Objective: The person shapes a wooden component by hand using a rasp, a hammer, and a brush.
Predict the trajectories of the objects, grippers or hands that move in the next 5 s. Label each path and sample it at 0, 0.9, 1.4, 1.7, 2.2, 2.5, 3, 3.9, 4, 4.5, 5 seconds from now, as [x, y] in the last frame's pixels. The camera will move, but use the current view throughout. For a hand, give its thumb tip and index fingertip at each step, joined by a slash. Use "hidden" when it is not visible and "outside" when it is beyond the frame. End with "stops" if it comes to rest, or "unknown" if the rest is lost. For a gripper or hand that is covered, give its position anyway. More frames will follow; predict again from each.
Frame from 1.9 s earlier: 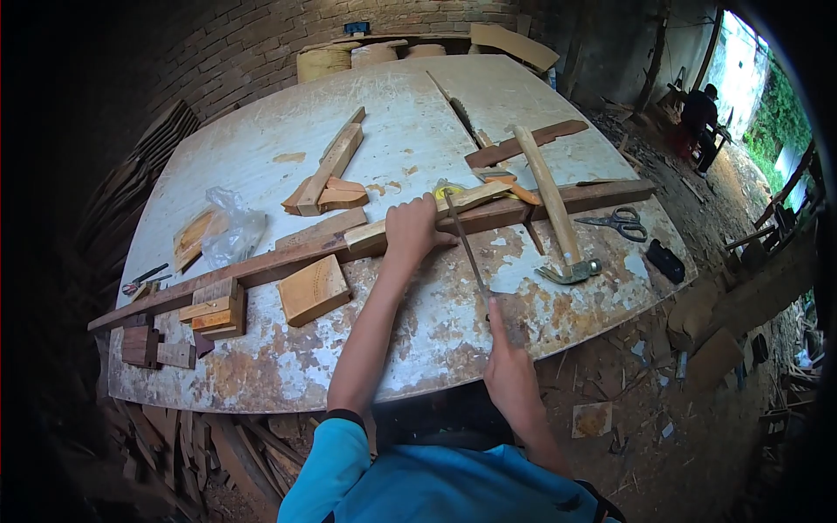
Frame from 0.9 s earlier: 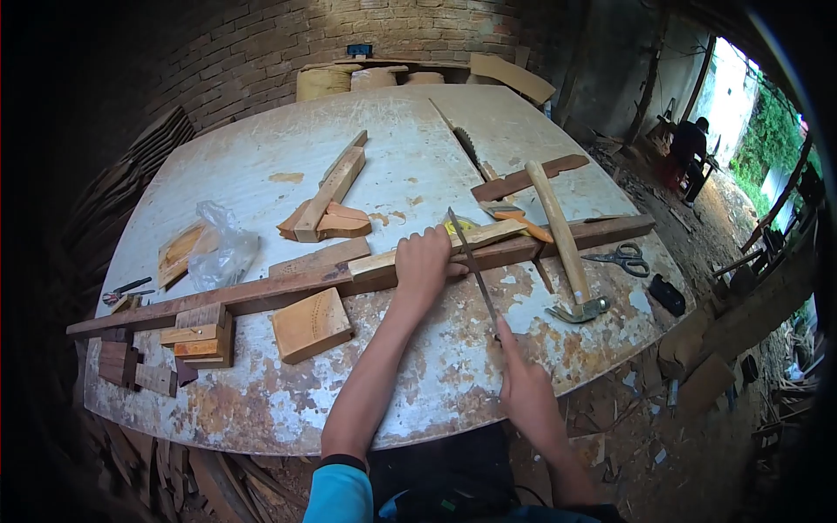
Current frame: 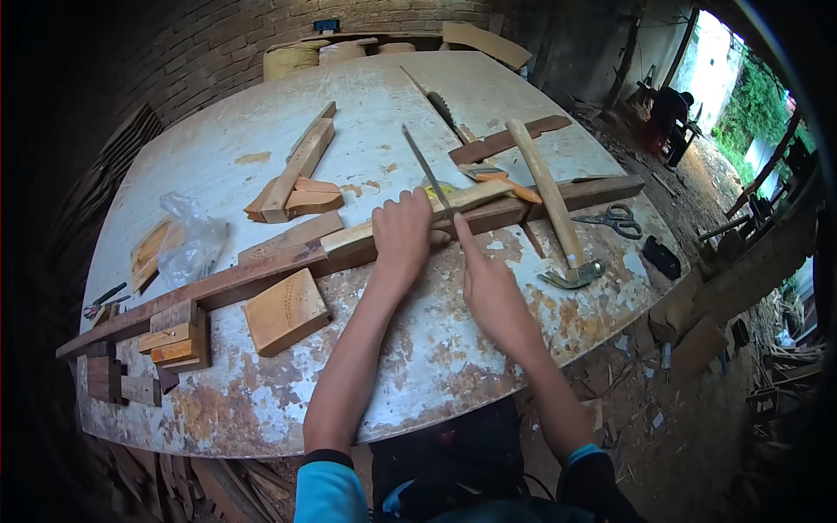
light tapered wooden piece: [418, 214] [421, 214] [399, 194] [417, 226] [505, 271] [519, 282] [459, 282] [390, 315] [391, 310] [389, 297] [389, 291]
long black-handled rasp blade: [451, 213] [451, 231] [521, 315] stops
claw hammer with wooden handle: [553, 205] [553, 205] [553, 205] [553, 205] [553, 205] [553, 205] [556, 204] [617, 198] [593, 217] [501, 254] [510, 235]
left hand: [443, 236]/[416, 208] [436, 240]/[415, 212] [419, 212]/[382, 211] [465, 238]/[442, 219] [531, 269]/[524, 265] [536, 281]/[537, 276] [437, 326]/[429, 329] [377, 324]/[400, 328] [379, 317]/[406, 323] [425, 330]/[411, 316] [422, 315]/[408, 307]
right hand: [478, 271]/[472, 220] [487, 306]/[476, 251] [553, 381]/[558, 332] [535, 228]/[520, 160] [577, 294]/[580, 274] [589, 303]/[590, 285] [577, 224]/[569, 168] [605, 215]/[619, 195] [573, 222]/[586, 193] [469, 280]/[448, 240] [476, 246]/[465, 209]

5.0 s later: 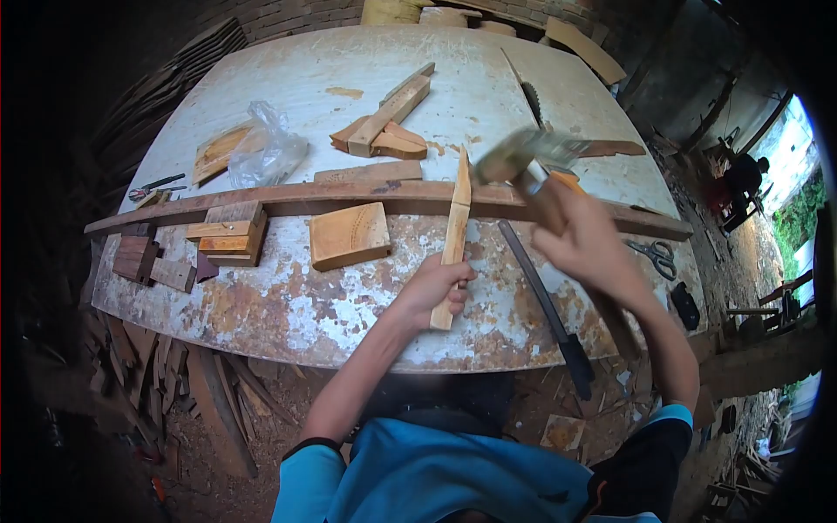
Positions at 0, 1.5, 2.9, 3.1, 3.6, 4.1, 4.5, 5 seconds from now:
light tapered wooden piece: [454, 243] [443, 258] [419, 254] [416, 250] [412, 251] [424, 244] [434, 220] [417, 230]
claw hammer with wooden handle: [565, 233] [629, 198] [541, 233] [557, 248] [523, 274] [646, 284] [634, 308] [627, 310]
left hand: [476, 273]/[466, 262] [458, 275]/[450, 286] [404, 297]/[402, 292] [385, 288]/[382, 285] [384, 298]/[374, 287] [419, 284]/[403, 299] [422, 260]/[428, 236] [431, 257]/[427, 257]
right hand: [545, 227]/[544, 196] [611, 222]/[612, 190] [512, 230]/[520, 214] [532, 235]/[534, 210] [501, 254]/[505, 232] [632, 272]/[641, 249] [614, 287]/[625, 270] [514, 319]/[509, 299]

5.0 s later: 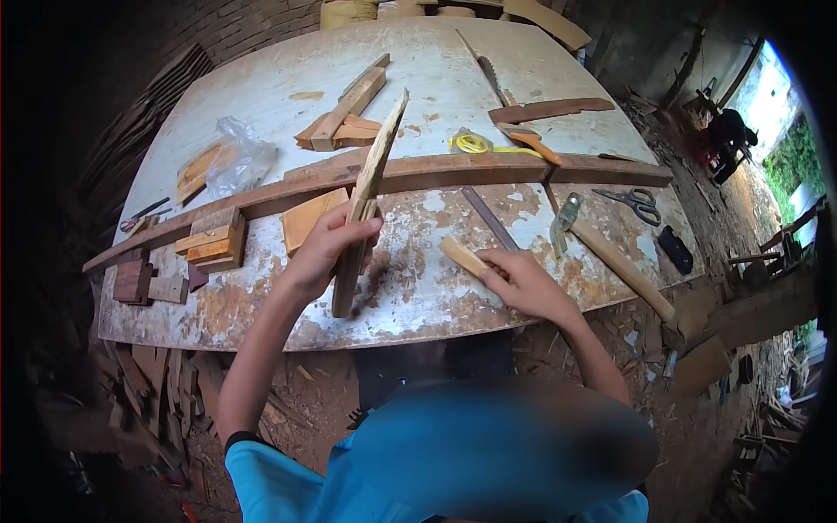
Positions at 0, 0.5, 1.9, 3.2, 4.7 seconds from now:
light tapered wooden piece: [364, 199] [455, 224] [371, 188] [391, 193] [422, 157]
long black-handled rasp blade: [497, 230] [497, 230] [497, 230] [497, 230] [461, 146]
small pale wood offcut: [468, 260] [501, 283] hidden hidden hidden
left hand: [378, 220]/[379, 223] [471, 280]/[461, 261] [396, 187]/[395, 184] [403, 187]/[400, 197] [450, 181]/[425, 155]
right hand: [483, 276]/[475, 257] [503, 301]/[497, 282] [605, 271]/[600, 260] [588, 247]/[588, 228] [475, 186]/[479, 155]

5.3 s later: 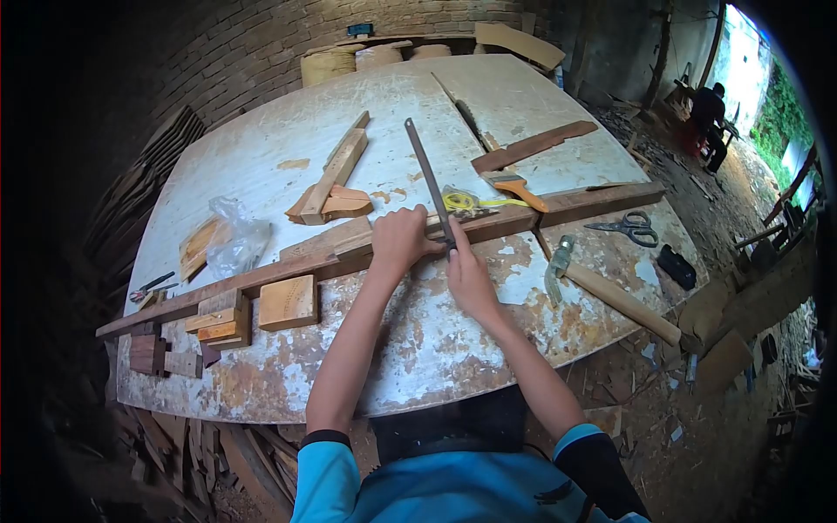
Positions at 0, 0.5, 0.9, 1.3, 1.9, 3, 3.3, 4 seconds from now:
light tapered wooden piece: [412, 231] [417, 230] [415, 232] [415, 235] [409, 234] [412, 236] [413, 236] [396, 206]
long black-handled rasp blade: [439, 205] [449, 248] [448, 232] [446, 226] [439, 212] [452, 236] [492, 347] [518, 288]
left hand: [439, 248]/[414, 227] [441, 246]/[415, 227] [442, 249]/[417, 228] [442, 247]/[417, 229] [441, 246]/[416, 229] [439, 246]/[417, 231] [443, 246]/[417, 227] [412, 227]/[404, 196]
right hand: [453, 255]/[456, 217] [461, 305]/[458, 252] [466, 291]/[457, 248] [461, 285]/[455, 237] [461, 284]/[456, 240] [477, 284]/[466, 239] [523, 409]/[521, 362] [505, 358]/[504, 360]

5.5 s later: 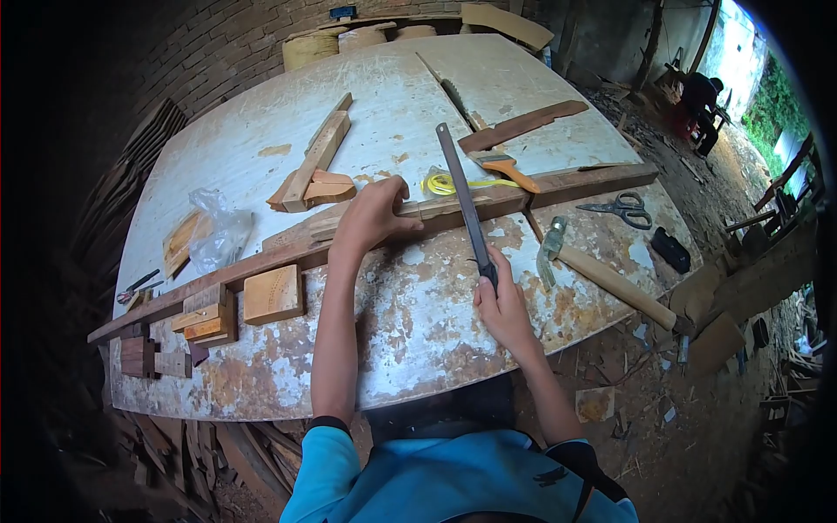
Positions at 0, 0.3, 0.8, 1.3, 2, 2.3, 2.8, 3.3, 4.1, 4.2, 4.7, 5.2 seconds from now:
light tapered wooden piece: [399, 216] [404, 212] [403, 213] [403, 209] [406, 212] [407, 210] [409, 214] [409, 213] [413, 205] stops
long black-handled rasp blade: [473, 228] [476, 227] [458, 229] [427, 193] [427, 196] [442, 254] [439, 217] [440, 218] [439, 209] [438, 205] [498, 113] [554, 332]
left hand: [419, 224]/[401, 204] [419, 223]/[408, 199] [431, 235]/[405, 207] [428, 233]/[403, 208] [424, 232]/[405, 201] [428, 234]/[406, 203] stops
right hand: [485, 281]/[489, 249] [485, 281]/[490, 246] [472, 272]/[474, 238] [444, 250]/[444, 205] [445, 251]/[443, 212] [460, 313]/[460, 271] [455, 260]/[450, 222] [458, 276]/[454, 226] [452, 273]/[453, 221] [454, 269]/[452, 224] [505, 207]/[521, 155] [589, 321]/[602, 289]

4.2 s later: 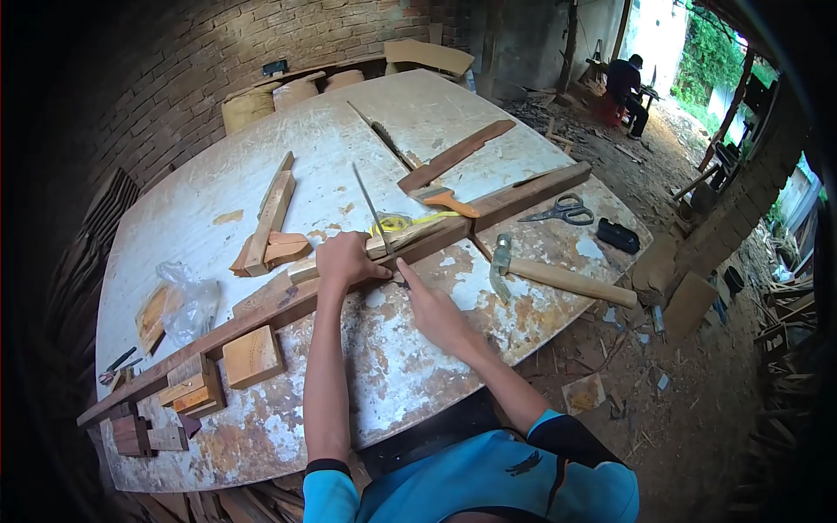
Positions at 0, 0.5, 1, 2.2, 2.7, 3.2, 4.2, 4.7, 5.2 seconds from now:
light tapered wooden piece: [366, 251] [370, 245] [367, 246] [369, 244] [368, 244] [305, 189] [295, 223] [310, 243] [309, 240]
long black-handled rasp blade: [388, 247] [426, 157] [519, 335] [510, 329] stops
orange-handled paintbrush: [447, 200] [447, 200] [447, 200] [444, 184] [438, 180] [414, 119] [361, 203] [364, 192] [369, 192]
left hand: [384, 274]/[361, 255] [387, 276]/[361, 250] [386, 276]/[365, 247] [386, 268]/[362, 244] [389, 269]/[361, 248] [294, 186]/[322, 187] [256, 191]/[281, 186] [266, 189]/[290, 187] [266, 187]/[294, 184]
right hand: [414, 302]/[404, 262] [446, 238]/[451, 189] [549, 320]/[554, 288] [433, 162]/[446, 160] [424, 195]/[426, 189] [371, 136]/[380, 117] [332, 178]/[339, 193] [335, 178]/[343, 186] [322, 198]/[323, 180]

